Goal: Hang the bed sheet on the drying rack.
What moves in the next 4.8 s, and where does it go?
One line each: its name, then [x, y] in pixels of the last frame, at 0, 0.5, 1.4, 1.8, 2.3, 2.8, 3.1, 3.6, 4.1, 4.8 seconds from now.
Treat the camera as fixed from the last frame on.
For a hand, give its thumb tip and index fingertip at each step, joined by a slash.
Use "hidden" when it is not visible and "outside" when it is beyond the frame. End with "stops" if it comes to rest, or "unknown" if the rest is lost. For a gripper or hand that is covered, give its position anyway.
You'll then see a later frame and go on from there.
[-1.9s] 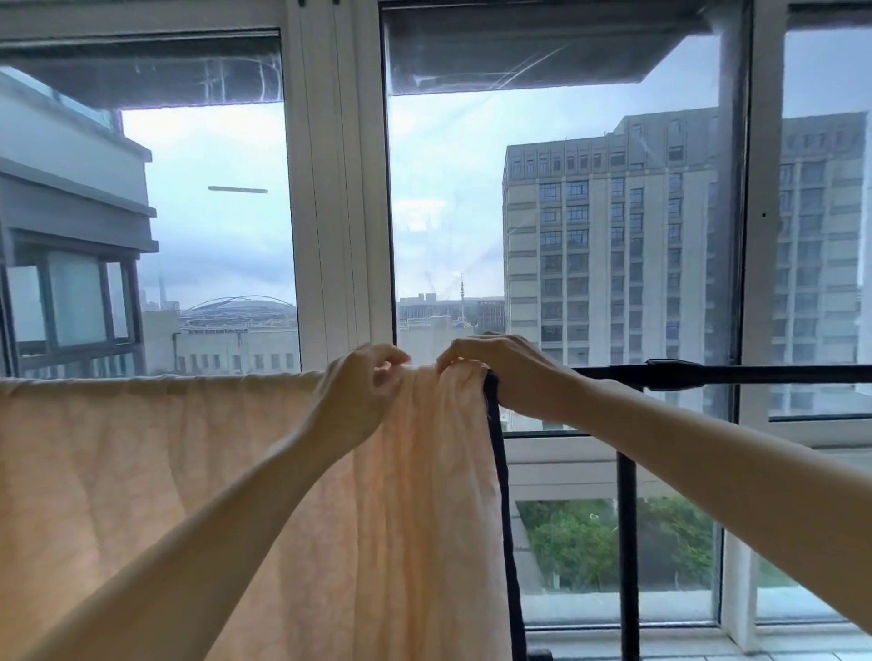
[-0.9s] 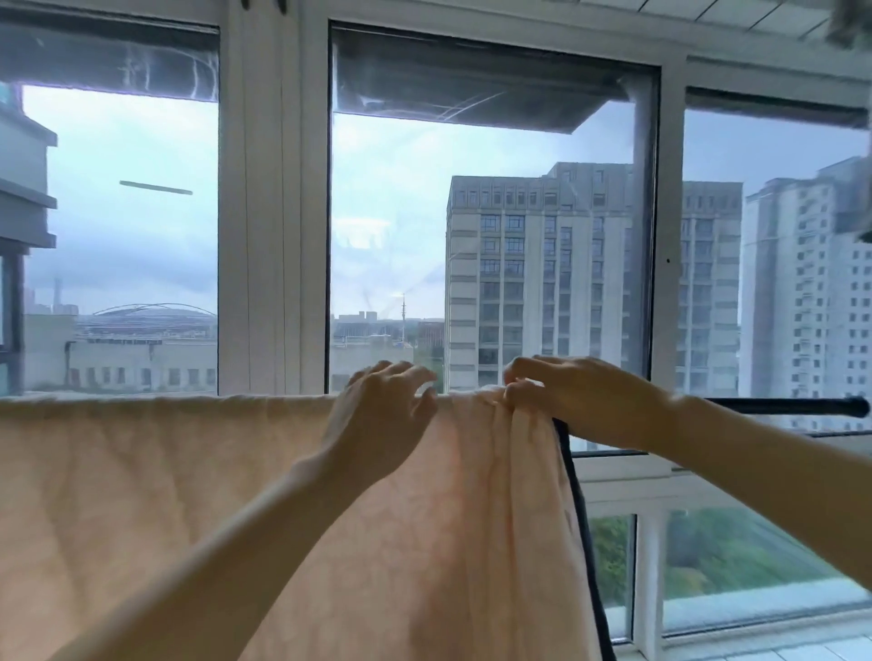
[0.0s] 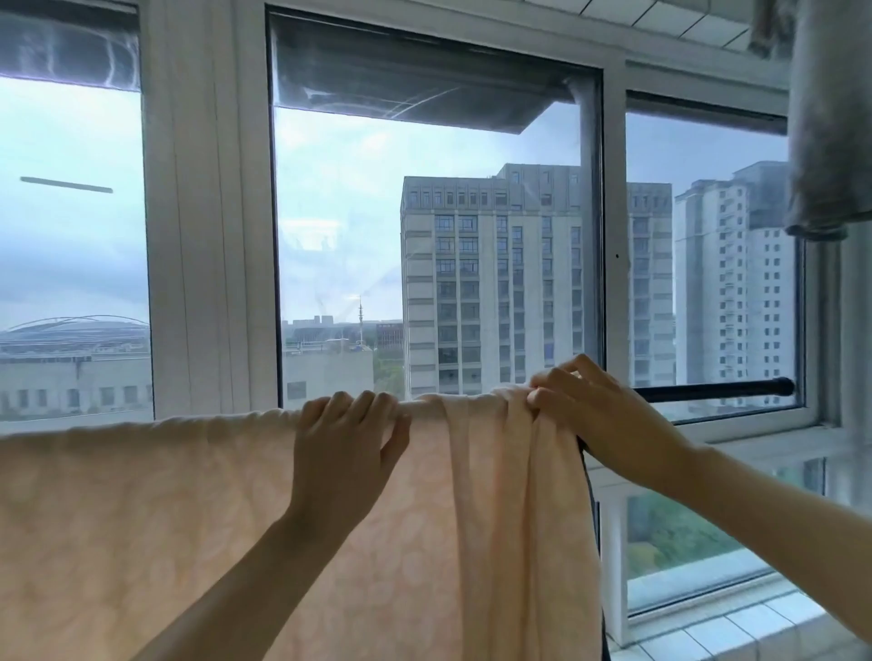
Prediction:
peach bed sheet with navy trim: [347, 552] [363, 562] [484, 621] [458, 623] [477, 621] [490, 631] [461, 566] [516, 575] [495, 556] [553, 532]
left hand: [401, 408]/[383, 419] [395, 406]/[390, 413] [522, 413]/[503, 398] [504, 418]/[501, 399] [496, 448]/[492, 441] [497, 487]/[504, 479] [642, 451]/[625, 449] [577, 369]/[579, 381] [589, 389]/[550, 383] [637, 379]/[591, 375]
right hand: [562, 412]/[533, 400] [570, 413]/[546, 400] [647, 409]/[602, 376] [605, 380]/[603, 397] [623, 414]/[623, 413] [633, 441]/[606, 446] [617, 396]/[615, 373] [606, 375]/[614, 381] [587, 389]/[554, 368] [630, 370]/[638, 377]

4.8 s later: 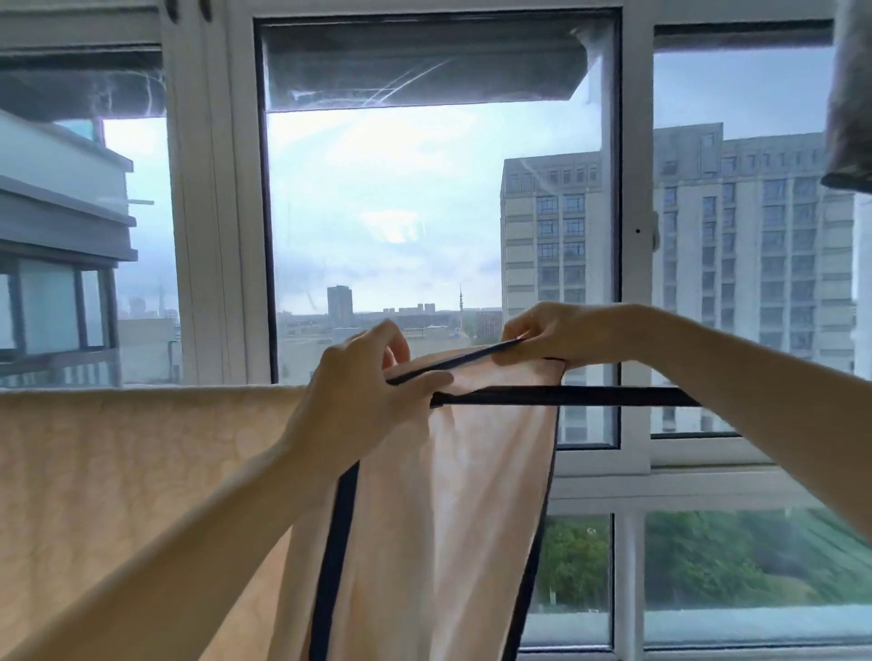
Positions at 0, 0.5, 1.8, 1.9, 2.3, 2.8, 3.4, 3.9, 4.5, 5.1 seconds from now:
peach bed sheet with navy trim: [320, 525] [448, 587] outside outside [549, 647] [502, 627] outside outside [428, 639] [415, 623]
left hand: [452, 373]/[409, 366] [554, 384]/[536, 382] [687, 406]/[652, 404] [684, 422]/[649, 412] [646, 359]/[651, 377] [704, 481]/[693, 481] [693, 646]/[669, 660] outside outside outside
right hand: [491, 364]/[509, 372] [622, 380]/[610, 360] [671, 399]/[636, 404] [675, 399]/[635, 403] [676, 399]/[644, 392] [684, 478]/[675, 475] [686, 580]/[672, 556] [659, 643]/[647, 613] [661, 660]/outside outside

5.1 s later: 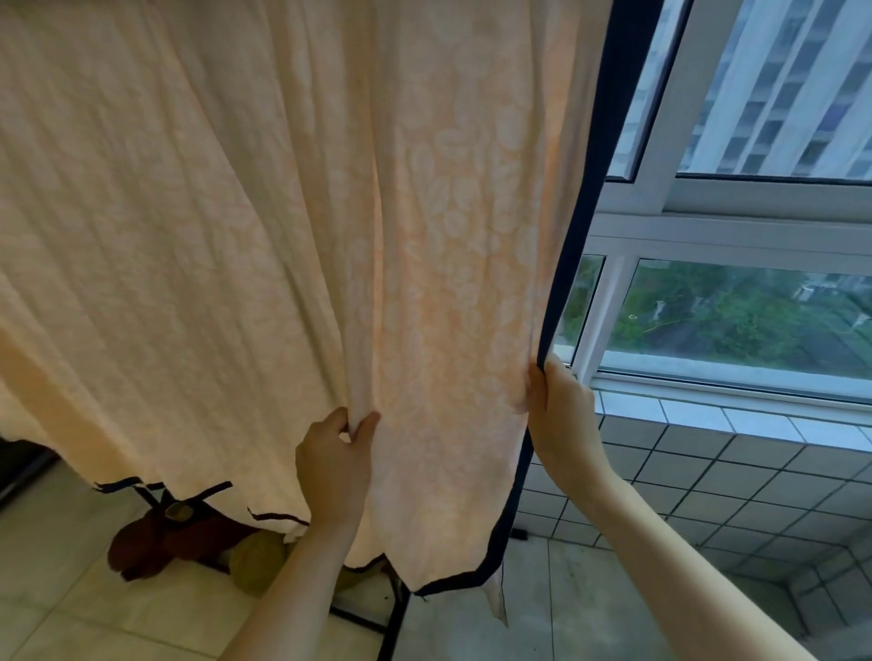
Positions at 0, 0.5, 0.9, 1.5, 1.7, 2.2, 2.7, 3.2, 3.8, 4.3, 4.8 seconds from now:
peach bed sheet with navy trim: [300, 259] [301, 255] [304, 262] [312, 252] [296, 247] [263, 242] [200, 246] [213, 256] [162, 225] [115, 178] [108, 179]
left hand: [377, 415]/[368, 445] [381, 465]/[377, 487] [383, 447]/[379, 470] [391, 412]/[385, 425] [374, 386]/[370, 402] [203, 314]/[217, 315] [140, 294]/[68, 277] [158, 248]/[160, 248] outside [118, 16]/outside [69, 14]/outside
right hand: [535, 365]/[531, 391] [529, 419]/[522, 438] [512, 408]/[516, 425] [543, 386]/[576, 361] [482, 348]/[495, 336] [289, 339]/[315, 330] [204, 296]/[284, 268] [259, 265]/[264, 284] [160, 153]/[211, 192] [128, 47]/outside [114, 2]/[104, 7]

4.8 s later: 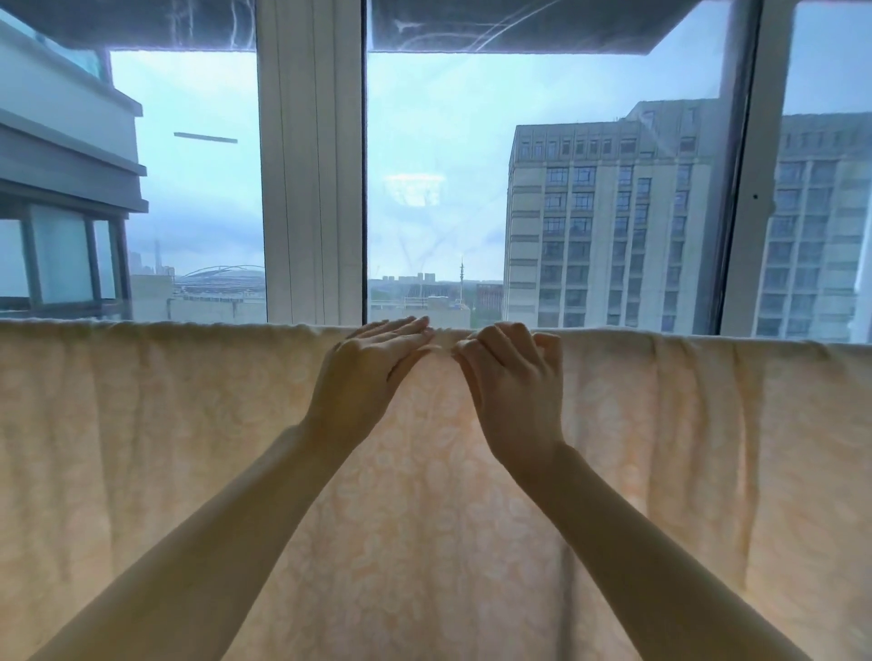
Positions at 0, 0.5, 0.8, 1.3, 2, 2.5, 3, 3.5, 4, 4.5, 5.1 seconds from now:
peach bed sheet with navy trim: [429, 497] [410, 527] [409, 508] [398, 491] [525, 474] [609, 469] [643, 478] [627, 453] [638, 459] [599, 462] [437, 470]
left hand: [424, 354]/[431, 328] [356, 336]/[358, 315] [267, 344]/[264, 321] [275, 394]/[275, 388] [526, 334]/[516, 331] [613, 327]/[610, 327] [673, 325]/[657, 331] [599, 288]/[604, 294] [689, 313]/[679, 318] [586, 310]/[575, 315] [327, 323]/[324, 334]
right hand: [468, 347]/[466, 352] [488, 357]/[488, 337] [505, 341]/[507, 334] [533, 331]/[531, 335] [733, 340]/[720, 339] [783, 324]/[777, 329] [803, 327]/[784, 325] [758, 306]/[758, 317] [798, 328]/[800, 344] [710, 321]/[697, 327] [461, 313]/[463, 316]

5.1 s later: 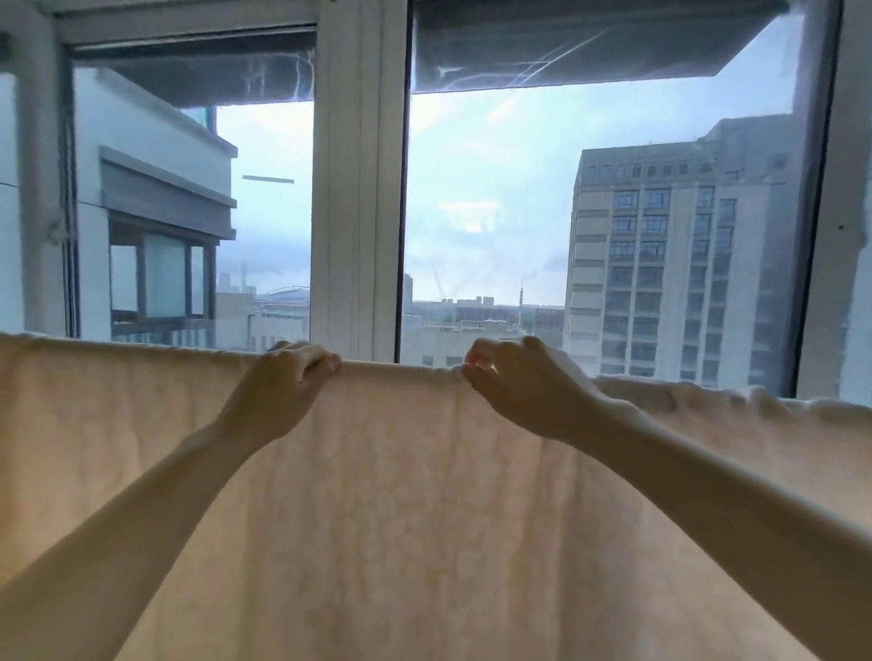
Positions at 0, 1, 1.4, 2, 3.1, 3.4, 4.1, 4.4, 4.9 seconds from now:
peach bed sheet with navy trim: [429, 518] [299, 469] [278, 505] [257, 580] [256, 492] [198, 470] [120, 453] [100, 454] [82, 448]
left hand: [334, 358]/[335, 367] [240, 371]/[249, 361] [232, 395]/[238, 382] [220, 434]/[227, 430] [195, 347]/[206, 348] [166, 344]/[179, 345] [106, 330]/[114, 338] [83, 343]/[106, 339] [38, 343]/[56, 332]
right hand: [460, 356]/[467, 357] [319, 377]/[323, 353] [329, 384]/[322, 371] [307, 438]/[310, 428] [310, 340]/[314, 347] [221, 348]/[235, 347] [200, 327]/[205, 345] [145, 335]/[161, 345] [77, 345]/[104, 341]

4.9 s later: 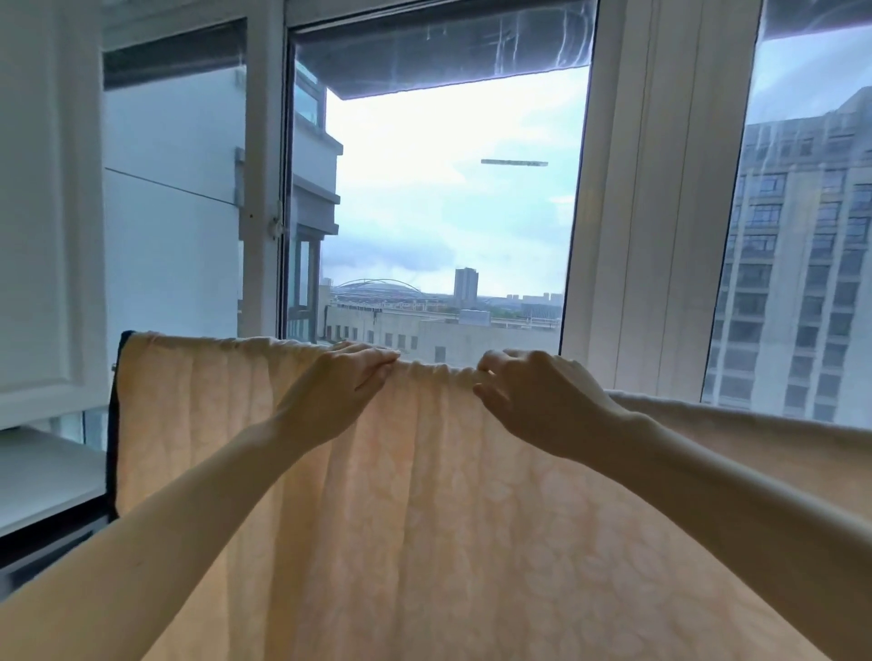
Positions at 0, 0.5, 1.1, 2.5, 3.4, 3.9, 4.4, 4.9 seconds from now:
peach bed sheet with navy trim: [477, 518] [377, 483] [331, 458] [252, 435] [226, 445] [212, 435] [190, 440] [168, 434]
left hand: [390, 366]/[398, 351] [324, 357]/[337, 345] [297, 334]/[305, 335] [200, 309]/[199, 311] [143, 334]/[144, 317] [109, 325]/[112, 329] [73, 342]/[67, 352] [108, 355]/[111, 369]
right hand: [469, 376]/[479, 369] [374, 367]/[388, 357] [366, 330]/[375, 343] [280, 297]/[288, 306] [214, 327]/[223, 339] [191, 325]/[200, 338] [170, 321]/[177, 333] [159, 323]/[169, 336]

